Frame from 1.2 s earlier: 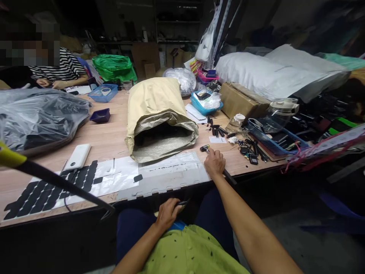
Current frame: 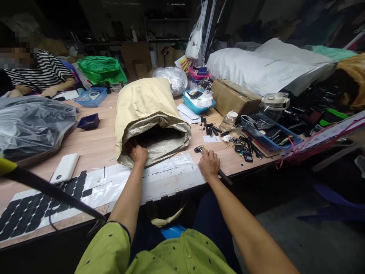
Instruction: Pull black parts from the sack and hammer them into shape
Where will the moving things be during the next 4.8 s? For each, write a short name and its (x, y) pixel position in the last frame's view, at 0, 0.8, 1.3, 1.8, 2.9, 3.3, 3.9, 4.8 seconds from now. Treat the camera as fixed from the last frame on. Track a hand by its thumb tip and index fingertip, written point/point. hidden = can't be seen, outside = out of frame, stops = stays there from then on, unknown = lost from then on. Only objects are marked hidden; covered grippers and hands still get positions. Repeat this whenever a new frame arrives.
small hammer with black handle: (212, 164) (212, 163) (212, 163) (212, 163) (193, 182) (213, 168) (212, 163) (210, 164)
small black part: hidden (153, 156) (155, 156) (178, 171) (176, 169) (179, 169) (187, 211) hidden
right hand: (204, 155)/(203, 150) (203, 155)/(203, 151) (202, 155)/(203, 150) (203, 155)/(202, 150) (186, 174)/(181, 168) (205, 160)/(201, 155) (203, 155)/(203, 151) (202, 156)/(202, 151)

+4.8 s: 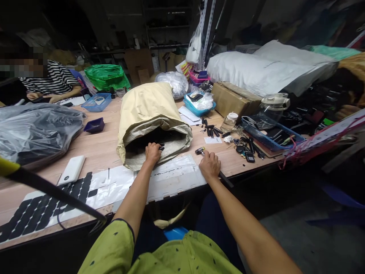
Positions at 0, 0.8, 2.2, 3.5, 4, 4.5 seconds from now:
small hammer with black handle: (213, 166) (210, 166) (213, 164) (211, 164) (210, 164) (197, 181)
small black part: (160, 148) (176, 171) (177, 172) hidden hidden hidden
small black part: hidden (157, 149) (157, 149) (168, 157) (176, 172) (175, 173)
left hand: (160, 150)/(163, 148) (177, 173)/(177, 170) (179, 172)/(178, 171) (167, 160)/(168, 157) (177, 172)/(179, 169) (178, 172)/(180, 169)
right hand: (204, 157)/(204, 153) (203, 159)/(199, 155) (204, 156)/(203, 151) (203, 156)/(202, 151) (203, 158)/(199, 153) (191, 173)/(184, 168)

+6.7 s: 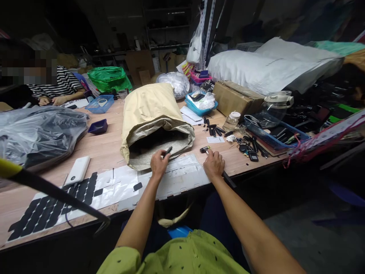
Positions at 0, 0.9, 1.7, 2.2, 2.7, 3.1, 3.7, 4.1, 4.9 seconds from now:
small hammer with black handle: (216, 165) (207, 177) (209, 176) (219, 163) (219, 162) (219, 164) (217, 164) stops
small black part: (167, 152) (180, 171) (182, 170) (181, 171) hidden hidden hidden hidden hidden
small black part: hidden (160, 145) (160, 145) (160, 145) (160, 145) (160, 145) (159, 144) (175, 168) (179, 169)
left hand: (167, 155)/(166, 153) (180, 172)/(180, 170) (181, 172)/(181, 170) (180, 173)/(181, 171) (176, 209)/(178, 208) (185, 202)/(186, 198) (160, 147)/(159, 144) (177, 167)/(177, 167) (181, 170)/(180, 168)
right hand: (209, 156)/(208, 151) (199, 167)/(193, 162) (201, 168)/(195, 163) (211, 155)/(209, 150) (211, 155)/(209, 150) (211, 155)/(210, 151) (209, 156)/(208, 151) (209, 155)/(208, 151) (207, 158)/(203, 153)

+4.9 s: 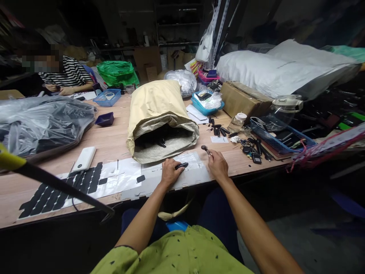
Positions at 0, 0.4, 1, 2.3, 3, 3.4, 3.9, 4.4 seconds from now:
small hammer with black handle: (217, 164) (203, 177) (213, 170) (221, 163) (220, 163) (220, 162) (207, 174) (198, 177)
small black part: (161, 144) (161, 144) (161, 144) (163, 148) (173, 155) (181, 166) stops
left hand: (182, 167)/(182, 164) (183, 167)/(184, 164) (184, 167)/(184, 164) (167, 150)/(167, 150) (174, 157)/(173, 156) (181, 169)/(182, 166) stops
right hand: (210, 157)/(205, 152) (197, 168)/(191, 163) (206, 162)/(201, 157) (213, 155)/(212, 150) (213, 154)/(212, 149) (213, 155)/(211, 150) (199, 166)/(193, 161) (191, 170)/(185, 164)

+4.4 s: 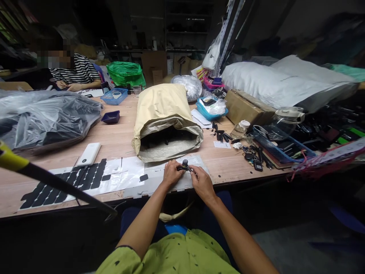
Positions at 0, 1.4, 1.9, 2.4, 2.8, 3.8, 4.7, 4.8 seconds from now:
small hammer with black handle: (200, 180) (221, 168) (220, 169) (219, 167) (220, 168) (201, 183) (221, 168) (221, 167)
small black part: (167, 142) (167, 142) (168, 142) (183, 166) (182, 168) (183, 168) (185, 186) (184, 200)
left hand: (183, 170)/(184, 168) (177, 168)/(176, 167) (169, 147)/(167, 142) (185, 168)/(183, 164) (182, 170)/(183, 168) (183, 170)/(185, 169) (186, 192)/(187, 186) (183, 203)/(185, 198)
right hand: (193, 172)/(187, 167) (213, 160)/(213, 155) (212, 160)/(212, 155) (212, 159)/(211, 154) (213, 159)/(211, 155) (193, 174)/(188, 168) (213, 159)/(213, 154) (214, 159)/(213, 154)

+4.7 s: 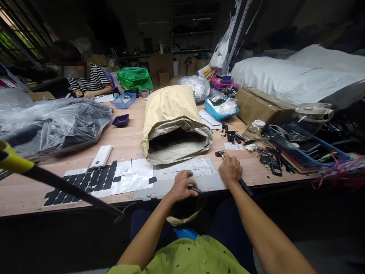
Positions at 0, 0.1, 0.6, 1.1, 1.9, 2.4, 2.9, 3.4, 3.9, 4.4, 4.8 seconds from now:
small hammer with black handle: (233, 170) (233, 170) (233, 171) (232, 171) (233, 171) (232, 171) (231, 170) (221, 181) (215, 185) (228, 175) (234, 168)
small black part: (194, 190) (194, 204) hidden hidden hidden hidden hidden hidden hidden hidden hidden
small black part: hidden hidden hidden hidden (171, 149) (190, 161) (191, 172) stops
left hand: (196, 195)/(196, 189) (193, 207)/(195, 201) (179, 164)/(179, 158) (166, 144)/(163, 147) (172, 149)/(172, 149) (188, 163)/(190, 159) (192, 175)/(192, 172) stops
right hand: (225, 161)/(223, 156) (225, 161)/(224, 156) (225, 161)/(224, 156) (224, 161)/(224, 157) (224, 161)/(223, 157) (223, 161)/(222, 156) (224, 161)/(222, 156) (212, 172)/(207, 166) (207, 175)/(200, 170) (220, 168)/(214, 161) (226, 160)/(223, 154)

